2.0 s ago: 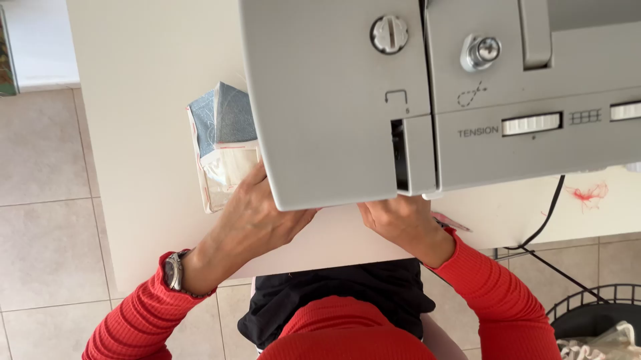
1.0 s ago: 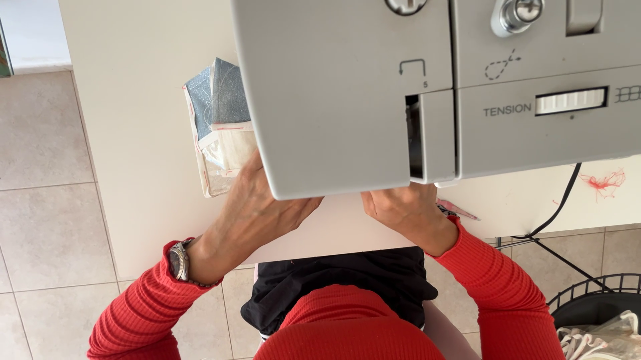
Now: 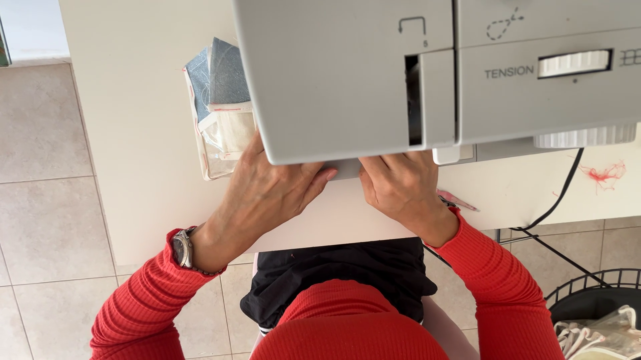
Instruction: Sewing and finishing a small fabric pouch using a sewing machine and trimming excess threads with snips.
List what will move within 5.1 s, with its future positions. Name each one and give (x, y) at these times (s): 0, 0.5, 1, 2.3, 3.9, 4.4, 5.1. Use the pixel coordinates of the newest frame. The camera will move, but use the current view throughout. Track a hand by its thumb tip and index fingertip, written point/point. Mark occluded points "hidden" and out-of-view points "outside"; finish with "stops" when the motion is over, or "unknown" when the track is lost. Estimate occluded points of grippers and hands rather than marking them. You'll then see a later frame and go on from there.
blue denim and clear plastic pouch: (222, 112) (227, 111) (226, 111) (233, 104) (229, 93) (226, 90) (221, 88)
left hand: (333, 165)/(331, 131) (332, 167)/(330, 140) (325, 160)/(334, 141) (307, 156)/(331, 131) (309, 152)/(322, 130) (307, 150)/(318, 127) (311, 143)/(321, 119)
right hand: (384, 156)/(368, 156) (385, 162)/(371, 166) (367, 165)/(367, 156) (384, 170)/(372, 158) (398, 172)/(407, 173) (400, 172)/(409, 170) (399, 167)/(407, 161)

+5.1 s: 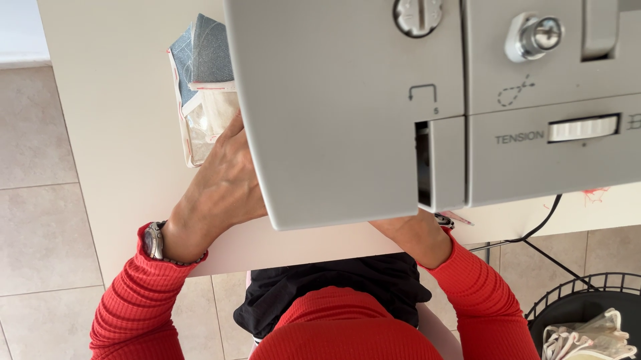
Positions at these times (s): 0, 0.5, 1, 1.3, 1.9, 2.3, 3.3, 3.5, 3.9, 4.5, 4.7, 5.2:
blue denim and clear plastic pouch: (208, 90) (208, 89) (206, 83) (209, 87) (239, 102) (240, 163) (224, 160) (225, 183) (232, 210) (278, 186) (270, 185) (243, 187)
left hand: (303, 153)/(314, 127) (306, 149)/(314, 122) (301, 153)/(307, 125) (307, 152)/(313, 124) (242, 62)/(252, 61) (254, 131)/(271, 124) (304, 232)/(298, 206) (307, 221)/(301, 213) (354, 224)/(359, 207) (206, 196)/(223, 203) (238, 218)/(255, 216) (334, 253)/(360, 198)
right hand: (394, 170)/(402, 163) (393, 164)/(398, 156) (393, 160)/(395, 151) (398, 158)/(397, 148) (399, 174)/(384, 153) (375, 217)/(351, 195) (244, 260)/(240, 225) (300, 236)/(307, 236) (361, 179)/(363, 175) (398, 165)/(363, 140) (386, 154)/(369, 150) (356, 177)/(336, 158)

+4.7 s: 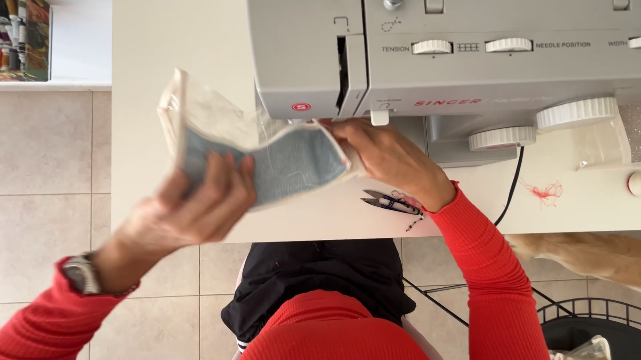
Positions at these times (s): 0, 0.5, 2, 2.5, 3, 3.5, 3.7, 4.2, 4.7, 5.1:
blue denim and clear plastic pouch: (260, 155) (241, 151) hidden (256, 147) (265, 136) (267, 149) (267, 151) (266, 145) (269, 145) (269, 150)
left hand: (235, 166)/(247, 166) (303, 195)/(322, 153) unknown
right hand: (352, 148)/(336, 139) (328, 163)/(310, 140) unknown

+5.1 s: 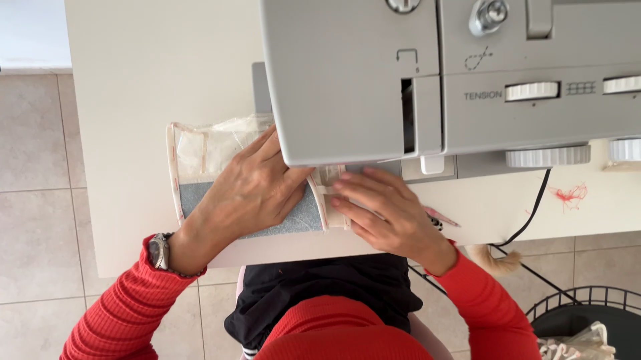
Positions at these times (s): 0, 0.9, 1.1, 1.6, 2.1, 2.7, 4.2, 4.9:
blue denim and clear plastic pouch: (258, 178) (258, 177) (257, 176) (256, 173) (256, 162) (253, 155) (234, 134) (230, 125)
left hand: (303, 169)/(315, 155) (302, 167)/(305, 173) (302, 165)/(306, 171) (303, 162)/(301, 173) (294, 152)/(304, 162) (291, 145)/(302, 153) (294, 127)/(298, 134) (306, 129)/(309, 105)
right hand: (354, 200)/(338, 197) (339, 204)/(338, 210) (339, 202)/(339, 208) (344, 198)/(339, 204) (344, 194)/(338, 197) (341, 190)/(341, 193) (332, 204)/(345, 186) (324, 204)/(347, 180)

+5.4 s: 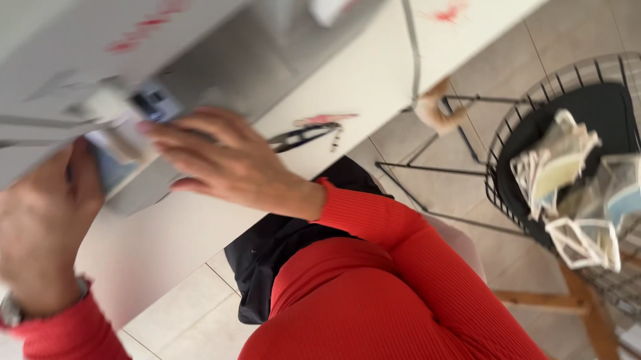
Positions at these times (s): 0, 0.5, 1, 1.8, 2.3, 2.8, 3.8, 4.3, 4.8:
blue denim and clear plastic pouch: (115, 160) (20, 221) (72, 196) (146, 160) (155, 147) (163, 126) (156, 121) (150, 114) (140, 109)
right hand: (167, 182)/(164, 145) (84, 239)/(40, 210) (43, 213)/(16, 229) (194, 168)/(175, 159) (272, 155)/(248, 154) (307, 158)/(284, 160) (284, 177)/(294, 153) (285, 176)/(297, 150) (283, 180)/(290, 158)

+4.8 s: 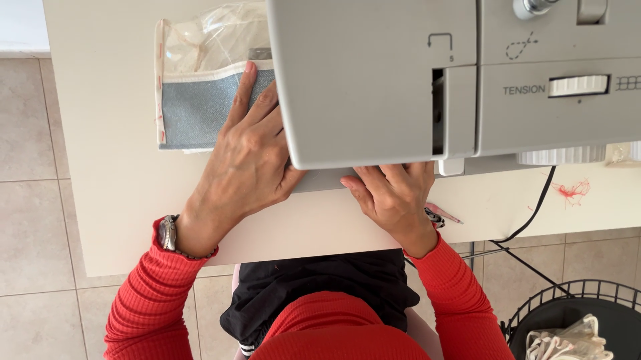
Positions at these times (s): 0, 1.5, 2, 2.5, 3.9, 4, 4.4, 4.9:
blue denim and clear plastic pouch: (230, 78) (229, 58) (222, 51) (221, 49) (218, 39) (219, 40) (219, 48) (208, 21)
left hand: (317, 141)/(310, 121) (306, 139)/(298, 138) (315, 135)/(298, 133) (310, 125)/(301, 124) (292, 132)/(298, 133) (288, 134)/(300, 133) (282, 137)/(297, 134) (285, 132)/(292, 126)
right hand: (348, 179)/(353, 158) (353, 166)/(356, 147) (476, 201)/(485, 181) (469, 199)/(453, 163) (461, 169)/(440, 166) (460, 170)/(441, 166) (462, 178)/(445, 168) (419, 161)/(394, 160)

